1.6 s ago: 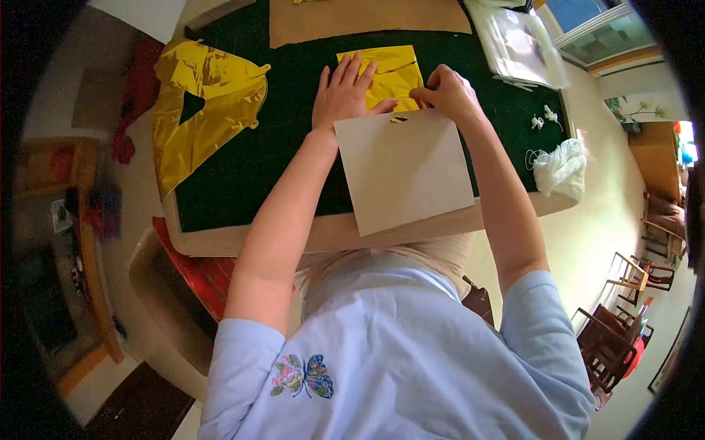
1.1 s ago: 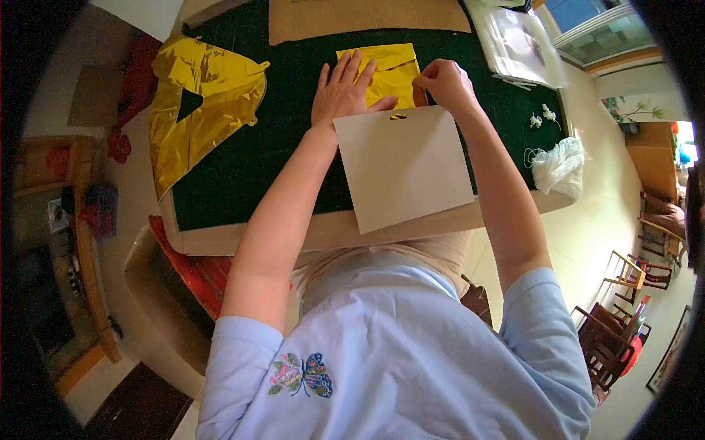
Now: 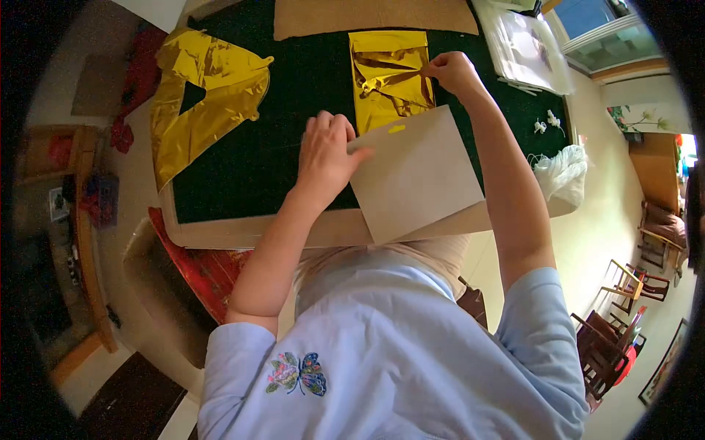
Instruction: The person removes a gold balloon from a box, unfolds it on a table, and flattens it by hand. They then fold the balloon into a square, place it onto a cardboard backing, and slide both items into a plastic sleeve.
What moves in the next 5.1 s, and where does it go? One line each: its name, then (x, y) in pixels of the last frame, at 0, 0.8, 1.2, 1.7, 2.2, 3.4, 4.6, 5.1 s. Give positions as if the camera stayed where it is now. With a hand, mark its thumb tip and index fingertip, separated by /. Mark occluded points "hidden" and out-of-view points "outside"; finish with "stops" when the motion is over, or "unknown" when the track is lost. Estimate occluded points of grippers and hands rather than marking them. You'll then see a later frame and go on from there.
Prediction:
folded gold foil balloon: (391, 79) (389, 64) (391, 65) (388, 65) (389, 66) (389, 65) (400, 136) (403, 137)
cardboard backing card: (414, 173) (384, 140) (395, 153) stops
left hand: (360, 149)/(347, 133) (396, 151)/(405, 118) (405, 109)/(399, 77) (394, 116)/(384, 94) (418, 172)/(428, 136) (416, 172)/(422, 130) (399, 173)/(405, 148) (404, 155)/(408, 121)
right hand: (418, 71)/(427, 70) (415, 70)/(426, 69) (414, 70)/(426, 69) (417, 68)/(427, 69) (417, 67)/(427, 69) (418, 70)/(423, 72) (440, 130)/(431, 123) (443, 130)/(434, 123)

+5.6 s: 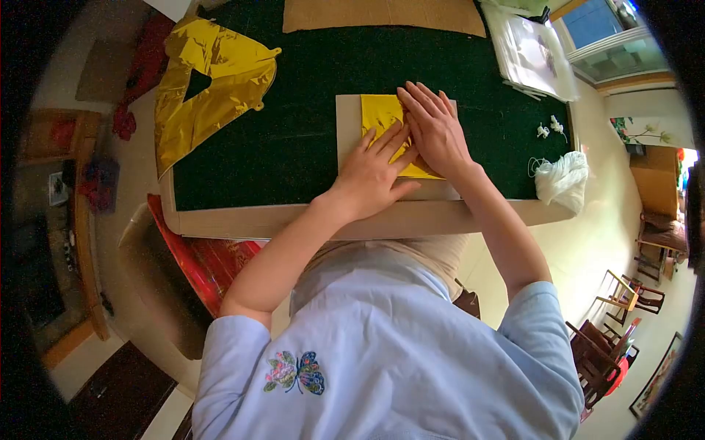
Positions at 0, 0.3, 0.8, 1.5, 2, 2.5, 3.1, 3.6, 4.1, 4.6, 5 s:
cardboard backing card: (397, 148) (397, 148) (397, 148) (397, 148) (397, 148) (397, 148) (397, 148) (425, 153) (477, 81) (403, 122) (401, 123)
left hand: (412, 180)/(414, 148) (403, 141)/(400, 100) (400, 139)/(395, 102) (413, 144)/(414, 104) (414, 143)/(413, 104) (414, 143)/(412, 104) (415, 143)/(415, 104) (416, 142)/(414, 101) (414, 141)/(412, 101) (412, 137)/(410, 99) (410, 128)/(399, 91)
right hand: (411, 117)/(403, 88) (409, 118)/(402, 90) (411, 120)/(402, 92) (445, 95)/(445, 89) (443, 108)/(434, 94) (422, 88)/(430, 90) (462, 108)/(467, 108) (475, 137)/(476, 134) (531, 106)/(533, 100) (461, 108)/(464, 101) (456, 115)/(457, 115)

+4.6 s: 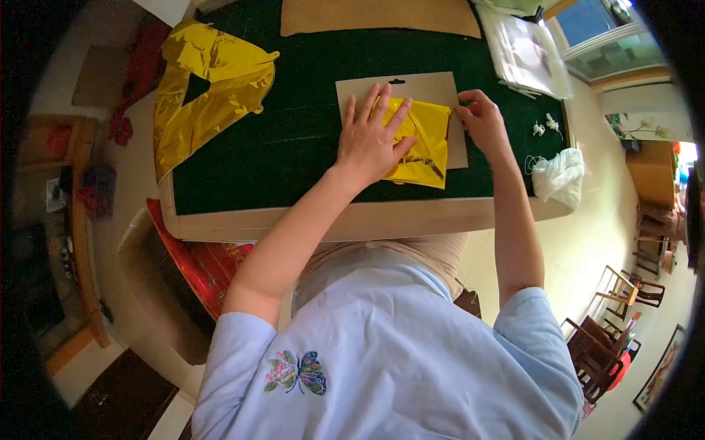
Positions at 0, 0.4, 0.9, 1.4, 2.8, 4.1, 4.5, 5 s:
folded gold foil balloon: (409, 141) (408, 141) (412, 131) (397, 125) (408, 125) stops
left hand: (411, 138)/(407, 101) (408, 130)/(396, 92) (403, 124)/(394, 87) (377, 107)/(375, 77) (414, 139)/(414, 105) (425, 165)/(427, 111) stops
right hand: (458, 108)/(460, 102) (453, 115)/(454, 116) (437, 95)/(438, 93) (413, 110)/(414, 87) (435, 107)/(433, 82) (437, 85)/(439, 84) (426, 83)/(428, 84) (423, 79)/(429, 87)

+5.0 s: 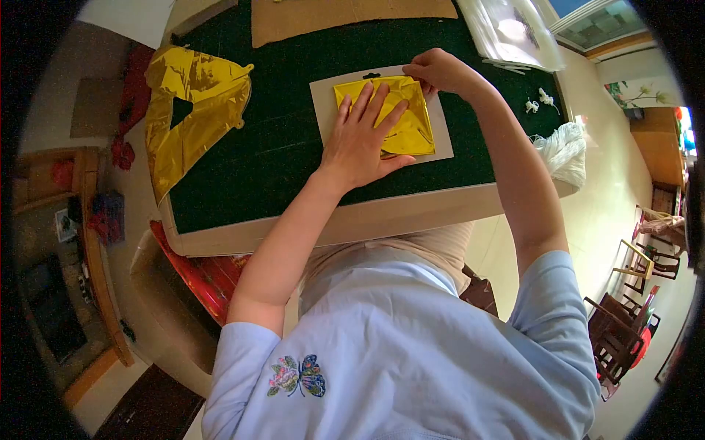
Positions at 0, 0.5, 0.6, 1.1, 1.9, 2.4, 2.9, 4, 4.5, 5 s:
right hand: (399, 69)/(408, 77) (420, 77)/(414, 69) (421, 78)/(416, 70) (419, 77)/(415, 70) (419, 73)/(416, 72) (411, 78)/(416, 69) (417, 72)/(418, 63) (444, 101)/(421, 83) (438, 98)/(419, 75) (440, 157)/(415, 141)

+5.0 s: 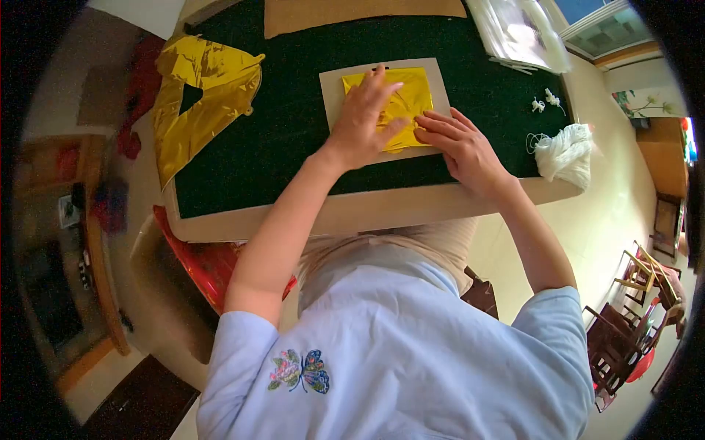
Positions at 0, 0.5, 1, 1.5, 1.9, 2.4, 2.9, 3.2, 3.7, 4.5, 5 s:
small white string bundle: (538, 106) (538, 106) (538, 106) (538, 106) (538, 106) (538, 103) (409, 133) hidden hidden hidden hidden
left hand: (406, 130)/(400, 92) (386, 146)/(400, 113) (376, 117)/(393, 99) (381, 128)/(394, 102) (379, 128)/(395, 101) (379, 128)/(394, 99) (380, 128)/(394, 98) (381, 127)/(393, 99) (395, 141)/(401, 111) (375, 181)/(379, 152) (404, 112)/(396, 75)
right hand: (446, 150)/(421, 133) (438, 140)/(417, 118) (432, 170)/(404, 149) (425, 148)/(404, 125) (423, 153)/(406, 130) (533, 106)/(533, 96) (423, 143)/(423, 134) (407, 167)/(400, 142) (440, 169)/(427, 153) (399, 94)/(393, 69) (408, 89)/(399, 65)

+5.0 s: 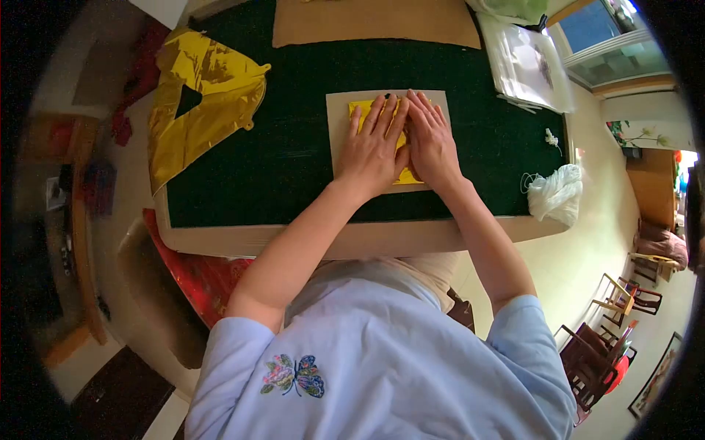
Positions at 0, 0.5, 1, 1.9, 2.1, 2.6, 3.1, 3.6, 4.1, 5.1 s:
clear plastic sleeve: hidden (536, 66) (472, 77) (393, 60) (393, 60) (386, 59) (391, 60) stops
left hand: (408, 146)/(405, 106) (411, 151)/(412, 112) (411, 150)/(412, 111) (409, 145)/(408, 110) (394, 125)/(398, 93) (352, 98)/(359, 83) (336, 83)/(341, 76) (333, 82)/(339, 77) (321, 104)/(319, 93) (328, 80)/(336, 70)
right hand: (415, 122)/(410, 97) (528, 77)/(533, 81) (494, 94)/(497, 89) (421, 134)/(428, 114) (411, 144)/(415, 121) (411, 144)/(415, 120) (410, 144)/(416, 119) (412, 144)/(417, 119) stops

